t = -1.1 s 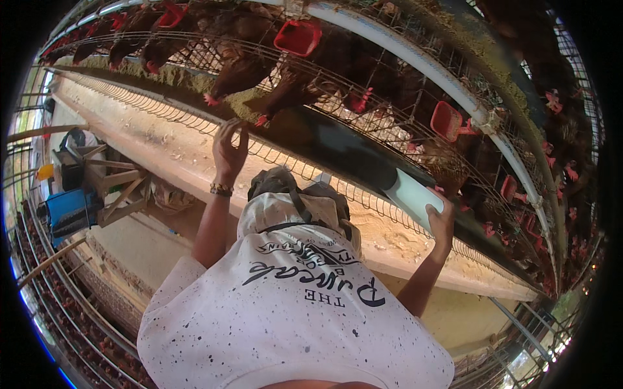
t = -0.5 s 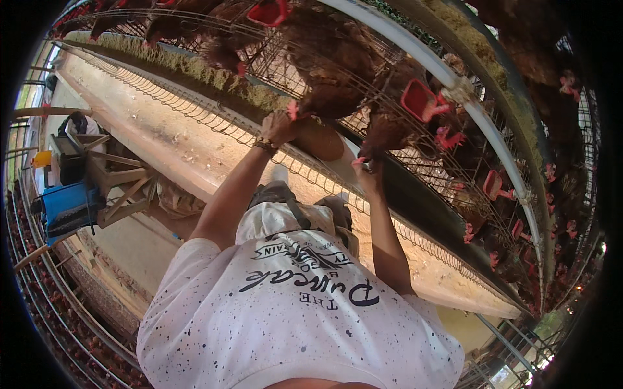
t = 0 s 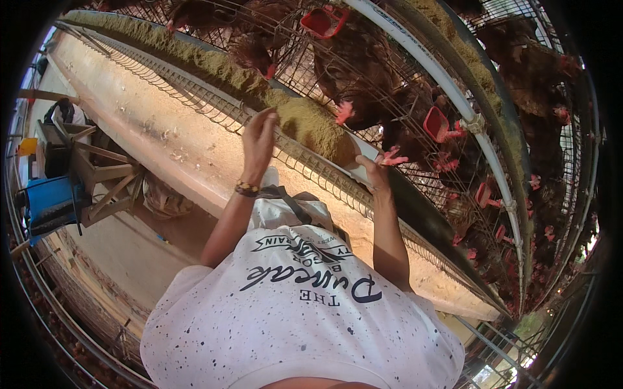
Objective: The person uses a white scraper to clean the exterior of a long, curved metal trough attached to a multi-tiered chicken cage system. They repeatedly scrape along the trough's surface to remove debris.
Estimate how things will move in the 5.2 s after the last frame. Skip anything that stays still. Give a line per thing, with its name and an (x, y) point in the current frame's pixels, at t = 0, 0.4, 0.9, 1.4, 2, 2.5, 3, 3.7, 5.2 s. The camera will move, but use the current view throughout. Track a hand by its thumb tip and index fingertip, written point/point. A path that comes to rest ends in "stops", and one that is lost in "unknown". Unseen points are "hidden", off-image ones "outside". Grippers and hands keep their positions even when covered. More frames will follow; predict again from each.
white plastic scoop scraper: (352, 159) (238, 158) (404, 200) (358, 168) (275, 101) (291, 109) (241, 96) (353, 166) (373, 191)
left hand: (272, 116)/(274, 110) (196, 150)/(213, 138) (195, 147)/(193, 148) (216, 59)/(207, 45) (237, 64)/(241, 50) (257, 77)/(256, 67) (188, 66)/(211, 61) (169, 124)/(167, 118) (338, 194)/(348, 179)
right hand: (357, 160)/(355, 150) (258, 163)/(248, 142) (418, 217)/(419, 207) (371, 171)/(376, 158) (284, 99)/(294, 97) (307, 114)/(314, 105) (255, 98)/(258, 82) (377, 183)/(377, 164) (384, 199)/(394, 189)

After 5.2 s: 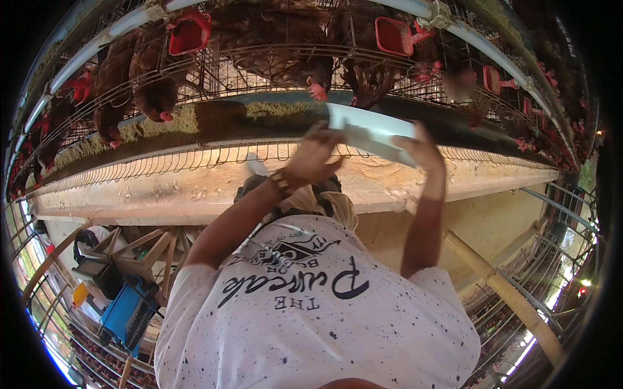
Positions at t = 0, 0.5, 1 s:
white plastic scoop scraper: (375, 133) (283, 120) (330, 132)
left hand: (341, 159)/(343, 139) (292, 144)/(271, 139) (317, 164)/(311, 135)
right hand: (390, 136)/(395, 118) (298, 119)/(303, 110) (351, 131)/(332, 108)

